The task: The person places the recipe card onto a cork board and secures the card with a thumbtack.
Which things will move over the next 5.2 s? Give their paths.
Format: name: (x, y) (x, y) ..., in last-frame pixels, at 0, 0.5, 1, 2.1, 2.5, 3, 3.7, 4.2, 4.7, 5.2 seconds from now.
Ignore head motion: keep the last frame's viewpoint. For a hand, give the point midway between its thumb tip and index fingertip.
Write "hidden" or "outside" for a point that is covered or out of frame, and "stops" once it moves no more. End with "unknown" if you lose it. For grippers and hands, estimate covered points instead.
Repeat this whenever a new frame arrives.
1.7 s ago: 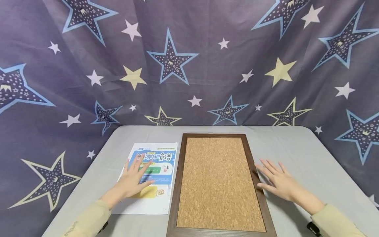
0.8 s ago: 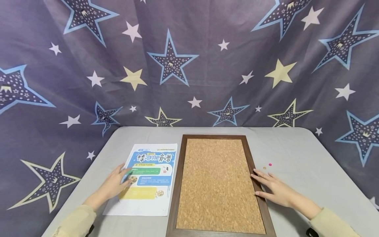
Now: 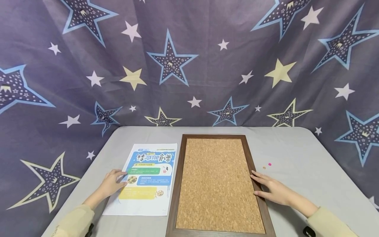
colorful printed recipe sheet: (145, 176) (146, 177) (147, 177) (150, 169) (170, 170) (190, 173) (211, 176) (217, 179) stops
left hand: (124, 178) (123, 177) (118, 175) (124, 171) (141, 172) (160, 176) (180, 177) (185, 178) stops

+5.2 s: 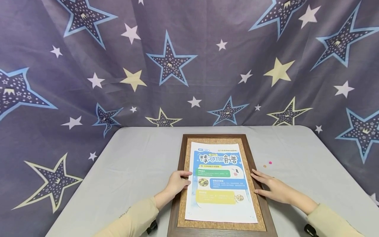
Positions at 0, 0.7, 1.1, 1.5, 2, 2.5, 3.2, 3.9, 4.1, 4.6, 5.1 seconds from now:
pink thumbtack: (270, 163) (270, 163) (270, 163) (270, 163) (270, 163) (270, 163) (270, 162) (269, 162) (269, 161) (266, 160) (243, 153)
right hand: (247, 181) (248, 181) (248, 181) (248, 179) (261, 165) (267, 162) (265, 162) (265, 163) (265, 163) (261, 160) (238, 151)

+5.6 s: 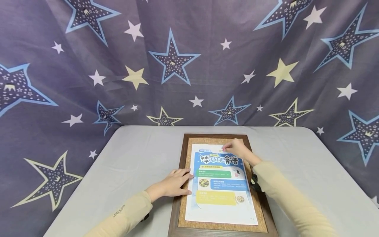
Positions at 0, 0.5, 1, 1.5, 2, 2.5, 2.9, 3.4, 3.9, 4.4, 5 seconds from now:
pink thumbtack: (223, 149) (209, 150) (199, 151) (196, 151) stops
right hand: (219, 149) (205, 150) (195, 150) (192, 149) stops

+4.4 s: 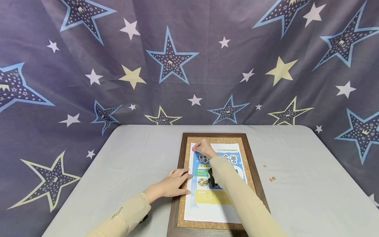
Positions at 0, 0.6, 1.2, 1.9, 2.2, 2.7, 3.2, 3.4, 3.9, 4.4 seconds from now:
right hand: (189, 148) (189, 148) (192, 151) (204, 154) (219, 155) (243, 154) (255, 160) (258, 161) (259, 165) (259, 166)

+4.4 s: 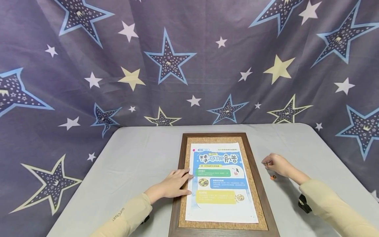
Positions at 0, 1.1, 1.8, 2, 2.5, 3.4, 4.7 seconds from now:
pale orange thumbtack: (265, 164) (264, 163) (257, 156) (251, 153) (241, 149) (237, 149) (238, 150)
right hand: (259, 164) (260, 164) (253, 155) (247, 153) (237, 149) (233, 149) (232, 150)

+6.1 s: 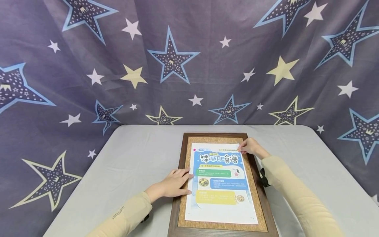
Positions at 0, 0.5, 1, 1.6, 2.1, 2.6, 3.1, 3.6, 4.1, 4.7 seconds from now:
right hand: (234, 150) (233, 150) (236, 150) (244, 159) (254, 168) (263, 174) (269, 178) stops

